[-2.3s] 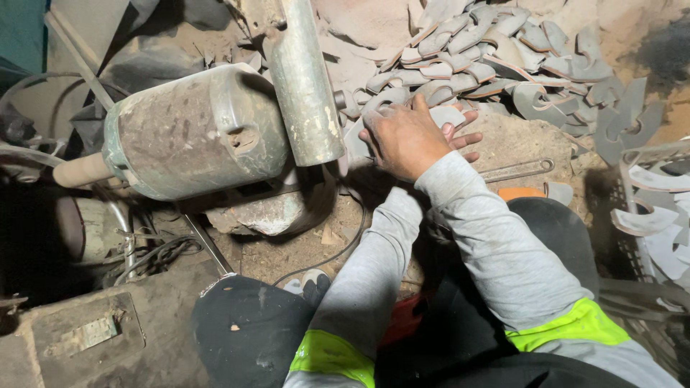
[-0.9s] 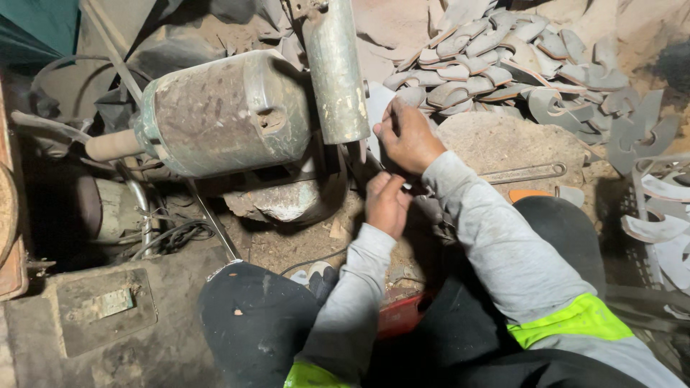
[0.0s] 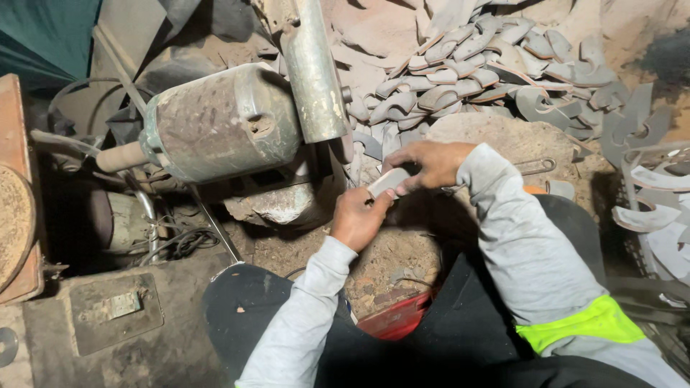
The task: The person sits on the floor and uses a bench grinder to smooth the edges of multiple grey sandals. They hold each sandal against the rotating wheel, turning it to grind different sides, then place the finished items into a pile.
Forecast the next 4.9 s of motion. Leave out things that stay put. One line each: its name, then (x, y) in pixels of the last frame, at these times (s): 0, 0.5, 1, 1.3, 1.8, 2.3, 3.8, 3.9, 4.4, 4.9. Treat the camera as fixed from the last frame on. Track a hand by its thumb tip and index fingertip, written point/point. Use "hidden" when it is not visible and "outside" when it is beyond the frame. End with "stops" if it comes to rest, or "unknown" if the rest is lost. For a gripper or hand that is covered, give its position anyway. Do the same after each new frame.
curved grey and white sandal piece: (387, 183) (388, 168) (378, 157) (379, 155) (396, 193) (380, 163) (389, 153) (391, 155) (382, 166) (375, 162)
left hand: (390, 193)/(386, 191) (397, 196)/(405, 198) (383, 186)/(394, 194) (380, 183)/(393, 192) (413, 229)/(414, 230) (433, 200)/(427, 207) (391, 190)/(379, 177) (397, 200)/(374, 174) (412, 186)/(421, 181) (401, 181)/(415, 182)
right hand: (400, 193)/(387, 173) (374, 149)/(374, 140) (366, 135)/(362, 127) (365, 132)/(362, 121) (381, 181)/(389, 174) (370, 151)/(377, 146) (378, 134)/(378, 120) (384, 137)/(389, 119) (374, 135)/(377, 137) (368, 131)/(371, 132)

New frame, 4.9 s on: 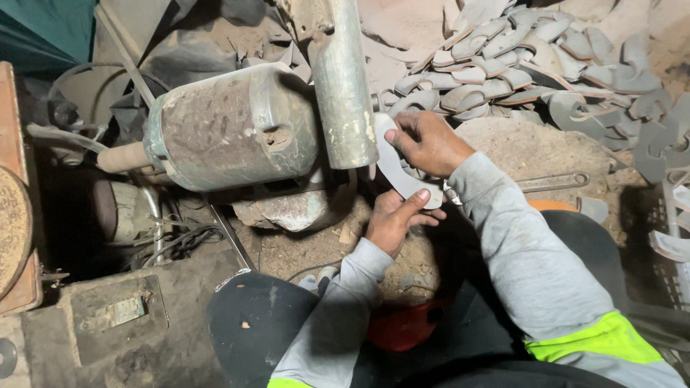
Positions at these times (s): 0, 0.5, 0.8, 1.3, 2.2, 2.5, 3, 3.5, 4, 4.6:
curved grey and white sandal piece: (395, 169) (395, 164) (400, 197) (392, 182) (393, 159) (397, 179) (400, 194) (413, 183) (389, 147) (380, 135)
left hand: (423, 192)/(437, 193) (422, 186)/(436, 187) (423, 225)/(422, 221) (393, 225)/(389, 216) (424, 181)/(438, 185) (432, 206)/(445, 204) (383, 221)/(380, 212) (401, 212)/(385, 191) (399, 191)/(391, 172) (387, 180)/(385, 168)
right hand: (389, 135)/(391, 135) (387, 126)/(393, 132) (400, 178)/(398, 172) (412, 175)/(407, 167) (383, 119)/(395, 126) (385, 148)/(389, 149) (427, 198)/(415, 183) (407, 161)/(407, 156) (397, 157)/(396, 138) (384, 158)/(386, 131)

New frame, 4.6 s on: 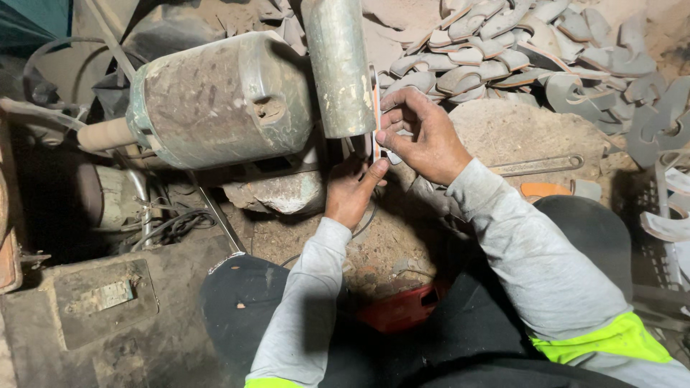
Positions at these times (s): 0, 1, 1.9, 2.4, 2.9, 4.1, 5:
curved grey and white sandal piece: (375, 114) (374, 134) (386, 137) (376, 149) (375, 149) (377, 146) (393, 174)
left hand: (383, 162)/(381, 150) (385, 174)/(383, 160) (395, 182)/(376, 154) (394, 194)/(387, 167) (391, 193)/(385, 168) (386, 169)/(383, 147) (381, 206)/(368, 180)
right hand: (380, 137)/(382, 109) (380, 151)/(381, 125) (394, 158)/(391, 130) (385, 169)/(381, 139) (383, 164)/(380, 137) (382, 142)/(380, 108) (405, 192)/(383, 166)

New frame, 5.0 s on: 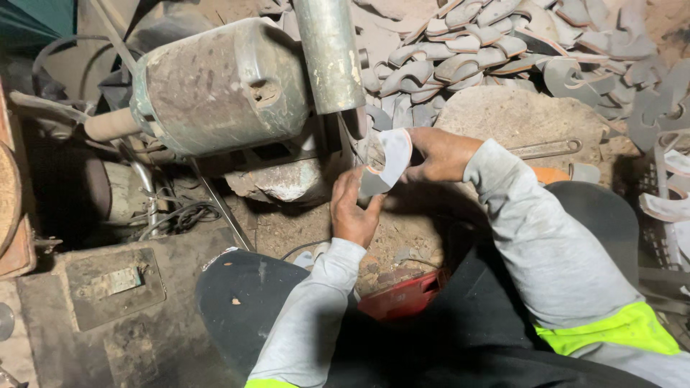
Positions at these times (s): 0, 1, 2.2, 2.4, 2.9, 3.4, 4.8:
curved grey and white sandal piece: (391, 162) (402, 159) (387, 132) (386, 124) (377, 135) (386, 164) (381, 160)
left hand: (381, 194)/(367, 168) (403, 196)/(408, 173) (393, 175)/(377, 143) (392, 171)/(383, 141) (384, 164)/(387, 142) (392, 204)/(381, 178) (390, 198)/(389, 177)
right hand: (404, 179)/(382, 154) (415, 139)/(420, 122) (385, 144)/(389, 118) (387, 135)/(390, 111) (379, 127)/(383, 105) (387, 175)/(386, 160) (383, 164)/(387, 151)

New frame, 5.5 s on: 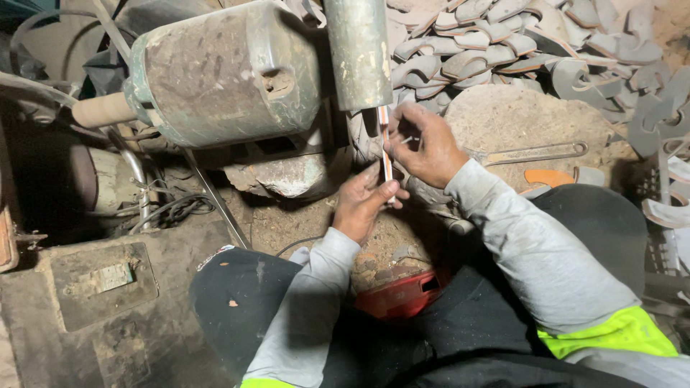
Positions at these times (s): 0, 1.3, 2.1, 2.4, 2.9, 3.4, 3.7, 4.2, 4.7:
curved grey and white sandal piece: (386, 151) (391, 163) (377, 157) (382, 157) (391, 117) (386, 133) (386, 132) (375, 196) (157, 368)
left hand: (395, 184)/(397, 164) (401, 202)/(391, 177) (378, 194)/(355, 168) (380, 190)/(353, 166) (398, 172)/(388, 137) (395, 165)/(399, 135) (392, 170)/(397, 141) (374, 232)/(353, 206) (197, 364)/(169, 351)
right hand: (388, 145)/(393, 132) (394, 162)/(392, 149) (408, 164)/(396, 151) (412, 163)/(402, 149) (395, 133)/(398, 102) (392, 125)/(395, 96) (393, 130)/(397, 103) (407, 194)/(383, 181) (407, 163)/(409, 152)

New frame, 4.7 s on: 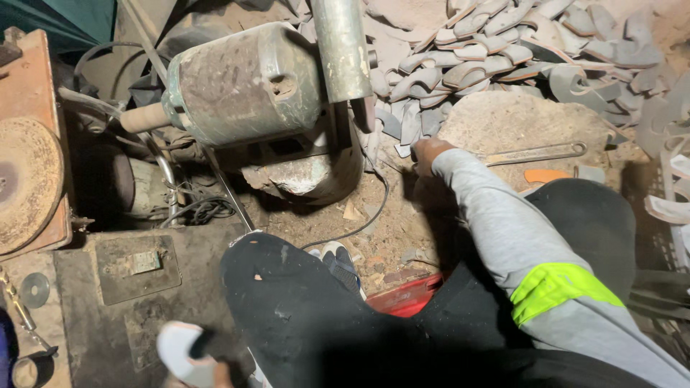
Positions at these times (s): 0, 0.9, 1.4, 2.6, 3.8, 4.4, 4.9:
curved grey sandal piece: hidden (411, 125) (401, 111) (408, 152) (396, 151) (398, 150) (395, 141)
left hand: (215, 353)/(191, 339) (386, 238)/(386, 232) (381, 249)/(376, 232) (429, 174)/(436, 179) (419, 173)/(430, 182) (417, 169)/(429, 175) (412, 154)/(422, 164)
right hand: (415, 170)/(417, 159) (394, 153)/(394, 131) (394, 110)/(422, 92) (397, 118)/(398, 107) (387, 122)/(392, 110) (388, 114)/(394, 96) (384, 103)/(393, 86)

